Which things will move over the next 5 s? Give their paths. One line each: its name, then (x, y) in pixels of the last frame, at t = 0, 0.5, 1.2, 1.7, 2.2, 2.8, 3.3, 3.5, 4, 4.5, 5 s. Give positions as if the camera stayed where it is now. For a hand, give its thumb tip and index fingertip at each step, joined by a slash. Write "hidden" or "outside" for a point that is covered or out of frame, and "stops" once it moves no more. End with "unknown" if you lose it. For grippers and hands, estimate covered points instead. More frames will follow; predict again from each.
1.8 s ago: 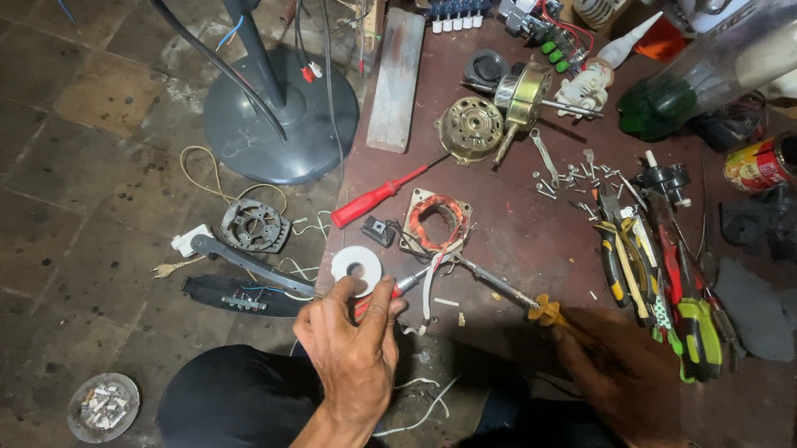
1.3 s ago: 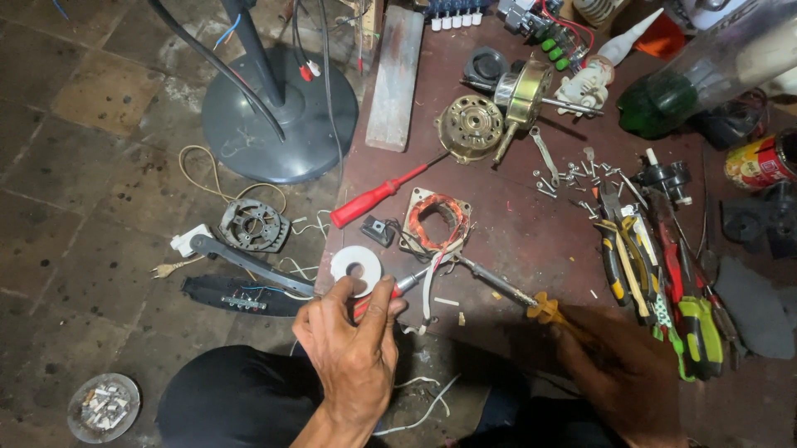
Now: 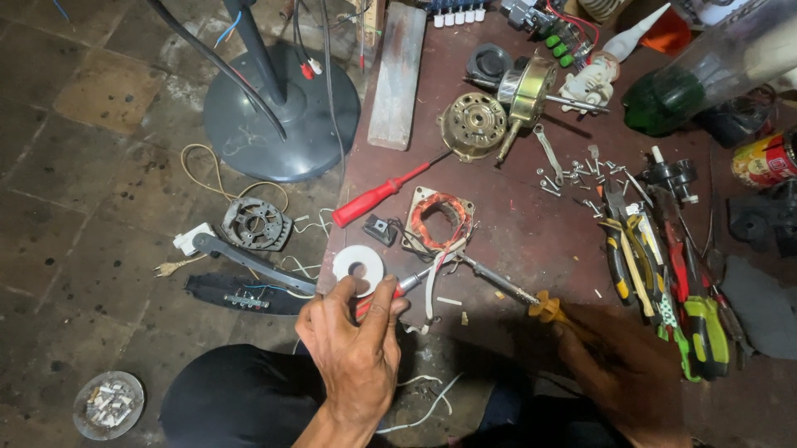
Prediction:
yellow-handled soldering iron: (543, 306) (545, 306) (547, 306) (550, 306) (544, 307) (567, 312) (549, 320) stops
right hand: (566, 343)/(569, 310) (565, 340)/(568, 308) (566, 337)/(573, 309) (567, 339)/(571, 310) (563, 341)/(565, 309) (586, 343)/(593, 316) (572, 357)/(570, 322) stops

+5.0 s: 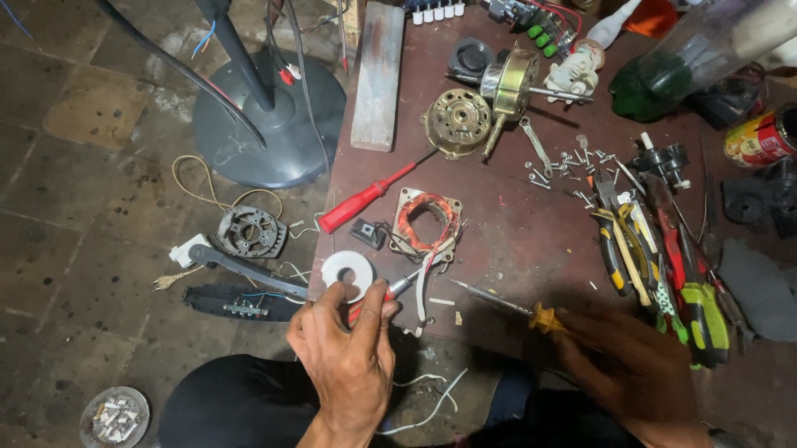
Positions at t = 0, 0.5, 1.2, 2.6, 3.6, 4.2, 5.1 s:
right hand: (567, 355)/(567, 320) (566, 351)/(564, 320) (571, 349)/(572, 323) (560, 334)/(562, 307) stops

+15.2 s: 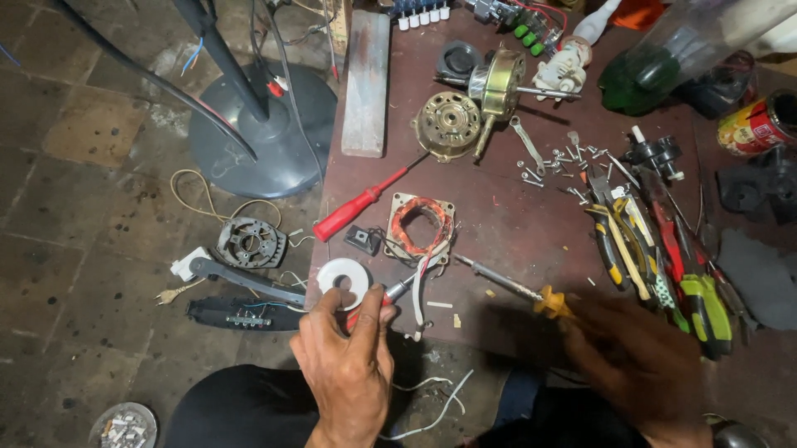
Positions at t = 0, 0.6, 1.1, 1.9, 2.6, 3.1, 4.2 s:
right hand: (573, 336)/(576, 304) (560, 332)/(563, 303) (569, 332)/(576, 305) (558, 324)/(562, 300) (558, 322)/(561, 297) (559, 323)/(562, 300) (559, 329)/(560, 301)

